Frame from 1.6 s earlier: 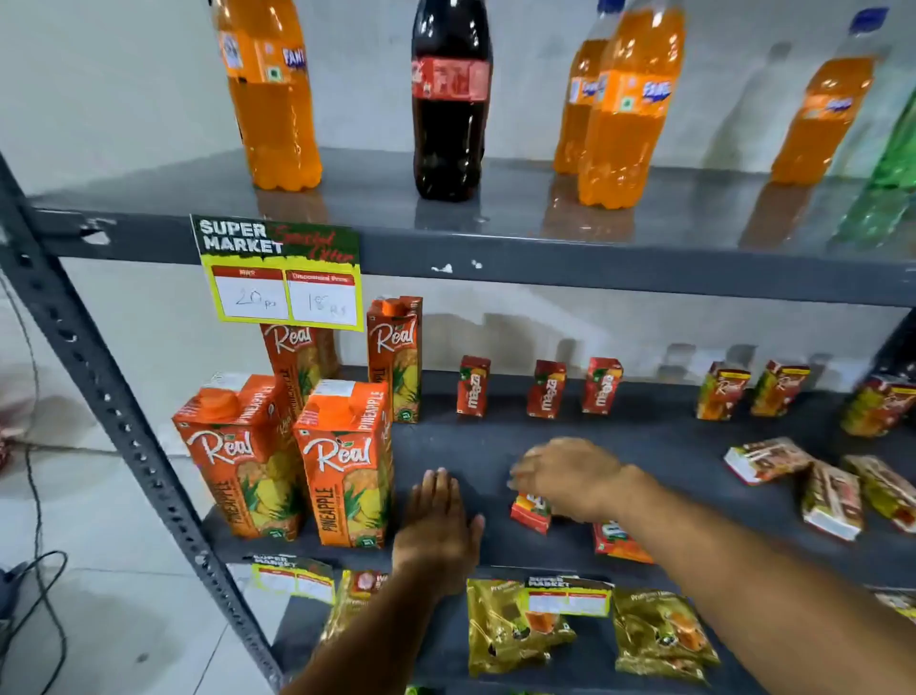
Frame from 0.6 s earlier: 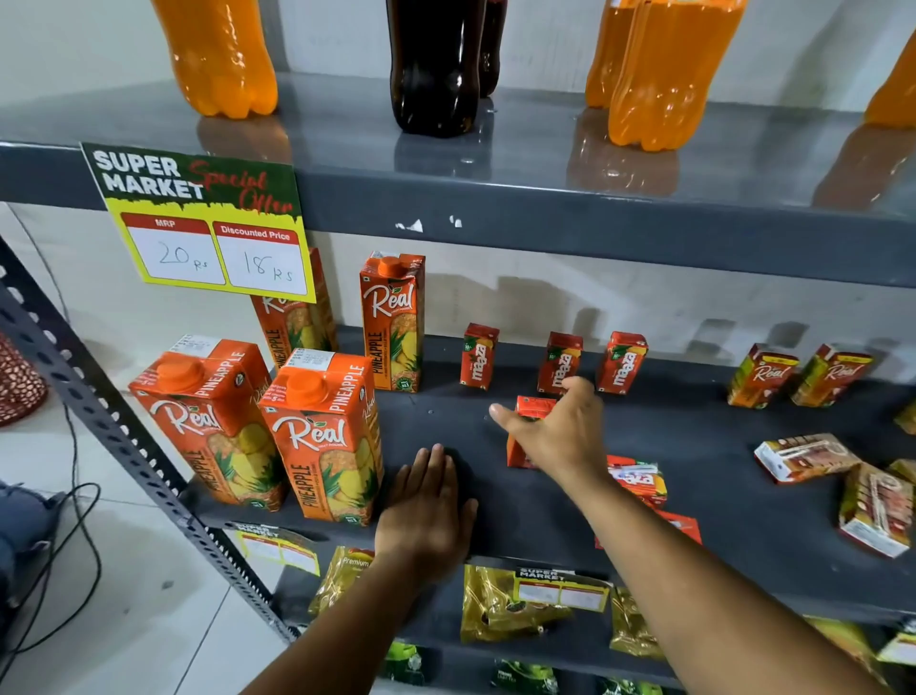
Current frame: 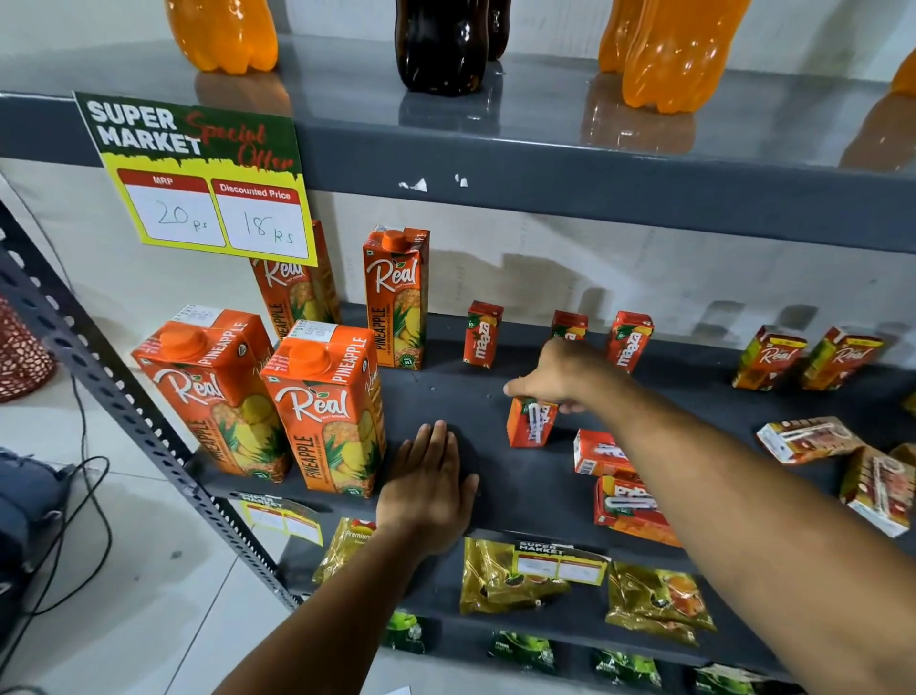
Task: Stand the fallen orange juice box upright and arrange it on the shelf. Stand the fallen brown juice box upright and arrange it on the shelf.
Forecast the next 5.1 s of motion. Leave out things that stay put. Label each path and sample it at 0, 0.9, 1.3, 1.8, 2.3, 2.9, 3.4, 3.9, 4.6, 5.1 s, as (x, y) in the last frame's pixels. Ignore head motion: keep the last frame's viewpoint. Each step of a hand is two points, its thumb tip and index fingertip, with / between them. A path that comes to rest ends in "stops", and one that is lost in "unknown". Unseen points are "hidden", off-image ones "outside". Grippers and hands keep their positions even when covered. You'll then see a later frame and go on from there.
small orange Maaza juice box: (603, 454) (617, 454) (603, 429) (601, 422) stops
small orange Maaza juice box: (637, 510) (637, 510) (637, 510) (637, 510) (637, 510) (667, 479) (687, 446) (678, 455) (664, 444) (664, 444)
left hand: (473, 468)/(447, 422) (472, 470)/(447, 424) (472, 470)/(447, 424) (472, 470)/(447, 424) (471, 471)/(446, 427) (470, 471)/(446, 426) (470, 470)/(447, 425) (472, 472)/(446, 427) (655, 566)/(622, 519) (790, 518)/(734, 466)
right hand: (501, 389)/(546, 393) (653, 488)/(632, 456) (619, 409)/(584, 392) (614, 418)/(585, 378) (592, 402)/(626, 375) (640, 476)/(672, 455) (658, 414)/(727, 404) (697, 440)/(659, 413) (889, 462)/(853, 420) (814, 453)/(780, 422)

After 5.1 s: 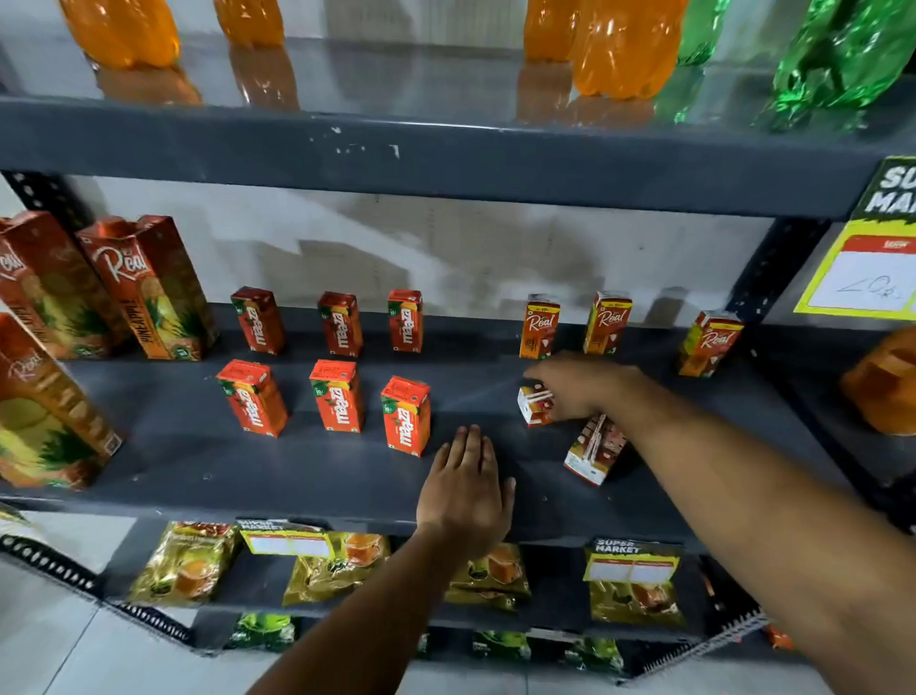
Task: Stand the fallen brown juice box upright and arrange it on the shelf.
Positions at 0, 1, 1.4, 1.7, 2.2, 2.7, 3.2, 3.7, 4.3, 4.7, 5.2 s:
small brown Real juice box: (541, 401) (550, 383) (540, 388) (534, 408) stops
small brown Real juice box: (595, 447) (595, 447) (595, 447) (595, 447) (595, 453) (613, 408) (606, 411) (591, 431) (597, 417) stops
small brown Real juice box: (678, 440) (678, 440) (678, 440) (678, 440) (678, 440) (678, 440) (678, 440) (678, 440) (670, 435) (677, 420) (674, 420)
right hand: (552, 412)/(534, 386) (523, 385)/(576, 349) (556, 391)/(534, 356) (550, 391)/(518, 380) (622, 450)/(569, 424) (587, 412)/(636, 391) (601, 409)/(609, 373) (623, 410)/(578, 403) (646, 465)/(689, 453) (716, 420)/(669, 393) (704, 407)/(657, 370)

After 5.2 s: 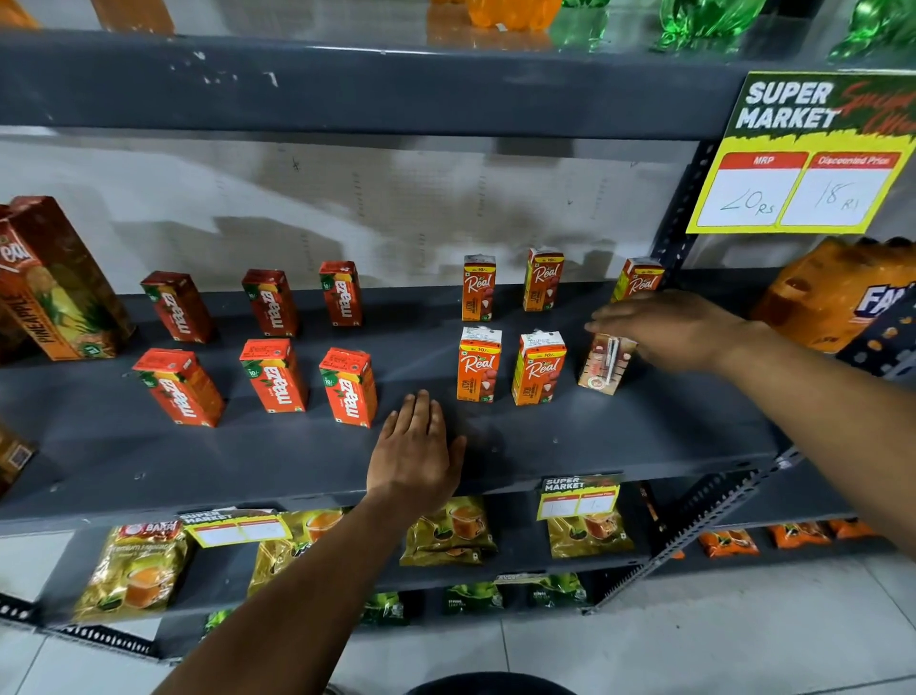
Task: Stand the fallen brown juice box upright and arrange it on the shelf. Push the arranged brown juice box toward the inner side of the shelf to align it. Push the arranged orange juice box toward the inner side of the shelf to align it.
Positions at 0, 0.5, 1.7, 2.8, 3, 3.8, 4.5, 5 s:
small orange Maaza juice box: (179, 387) (179, 387) (179, 387) (179, 387) (179, 387) (179, 387) (226, 379) (238, 391)
small orange Maaza juice box: (348, 385) (348, 385) (348, 385) (348, 385) (348, 385) (348, 385) (351, 374) (309, 390)
small brown Real juice box: (478, 364) (478, 364) (526, 388) (566, 415) (570, 417) stops
small brown Real juice box: (538, 367) (538, 367) (569, 390) (610, 415) (611, 415) (615, 425) stops
small brown Real juice box: (607, 361) (614, 361) (614, 382) (657, 411) (658, 411) (658, 420) (658, 420) hidden
left hand: (460, 433)/(431, 394) (461, 433)/(431, 392) (552, 428)/(522, 386) (601, 465)/(557, 402) (595, 479)/(553, 382) (190, 437)/(124, 416) (236, 420)/(238, 383) (247, 433)/(249, 387)
right hand: (632, 346)/(589, 316) (616, 376)/(627, 320) (584, 434)/(577, 385) (628, 468)/(614, 406) (658, 479)/(680, 374) (472, 526)/(452, 488) (339, 411)/(342, 381) (276, 443)/(305, 406)

